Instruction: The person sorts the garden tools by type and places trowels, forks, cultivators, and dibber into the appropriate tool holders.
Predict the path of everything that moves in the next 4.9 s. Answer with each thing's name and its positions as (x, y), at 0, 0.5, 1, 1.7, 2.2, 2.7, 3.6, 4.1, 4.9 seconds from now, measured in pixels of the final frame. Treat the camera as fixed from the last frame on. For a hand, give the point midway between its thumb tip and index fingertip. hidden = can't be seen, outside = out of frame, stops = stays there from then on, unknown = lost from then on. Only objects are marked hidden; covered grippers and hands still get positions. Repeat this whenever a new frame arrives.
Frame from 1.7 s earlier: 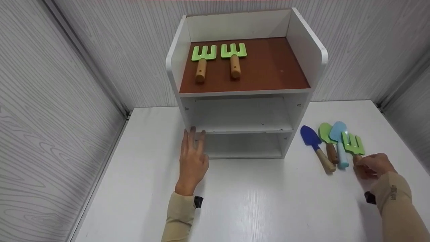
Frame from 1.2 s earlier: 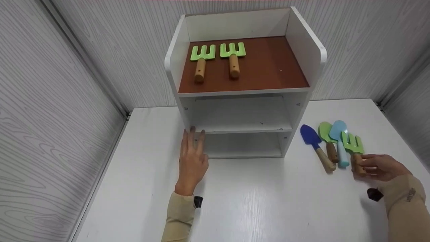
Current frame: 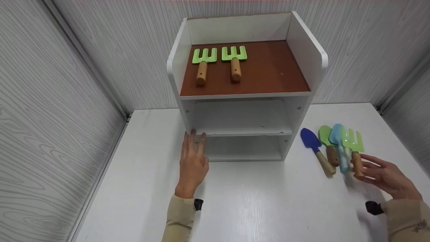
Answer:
green garden fork with wooden handle: (355, 152) (355, 148) (349, 145) (345, 142) (342, 141) (334, 140) (311, 130) (304, 119) (289, 97)
right hand: (357, 158) (357, 157) (352, 155) (348, 153) (345, 154) (338, 152) (318, 142) (312, 134) (301, 106)

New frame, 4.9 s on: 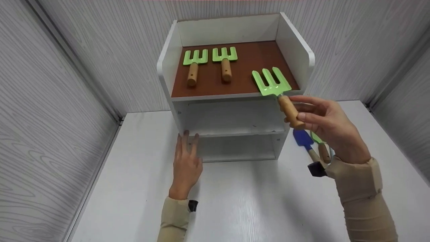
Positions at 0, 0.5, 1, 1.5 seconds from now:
green garden fork with wooden handle: (279, 95) (272, 81) (266, 65) (259, 60)
right hand: (290, 104) (279, 84) (268, 67) (261, 65)

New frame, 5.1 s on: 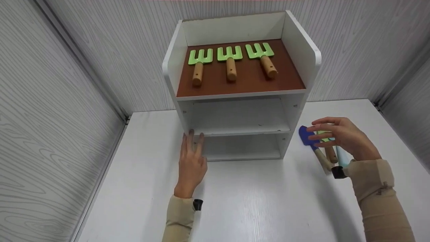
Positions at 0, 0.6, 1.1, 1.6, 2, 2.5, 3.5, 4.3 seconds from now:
right hand: (309, 122) (318, 126) (322, 130) (322, 134) (319, 139) (319, 145) (312, 152) (311, 152)

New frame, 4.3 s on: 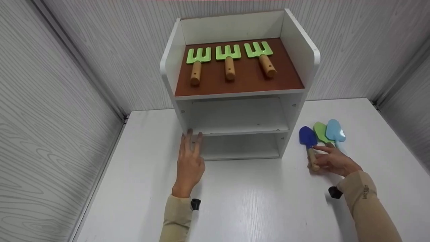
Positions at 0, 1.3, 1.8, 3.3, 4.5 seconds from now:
dark blue trowel with wooden handle: (310, 149) (315, 149) (320, 153) (302, 158) (273, 146)
right hand: (310, 151) (316, 158) (319, 163) (306, 172) (278, 158)

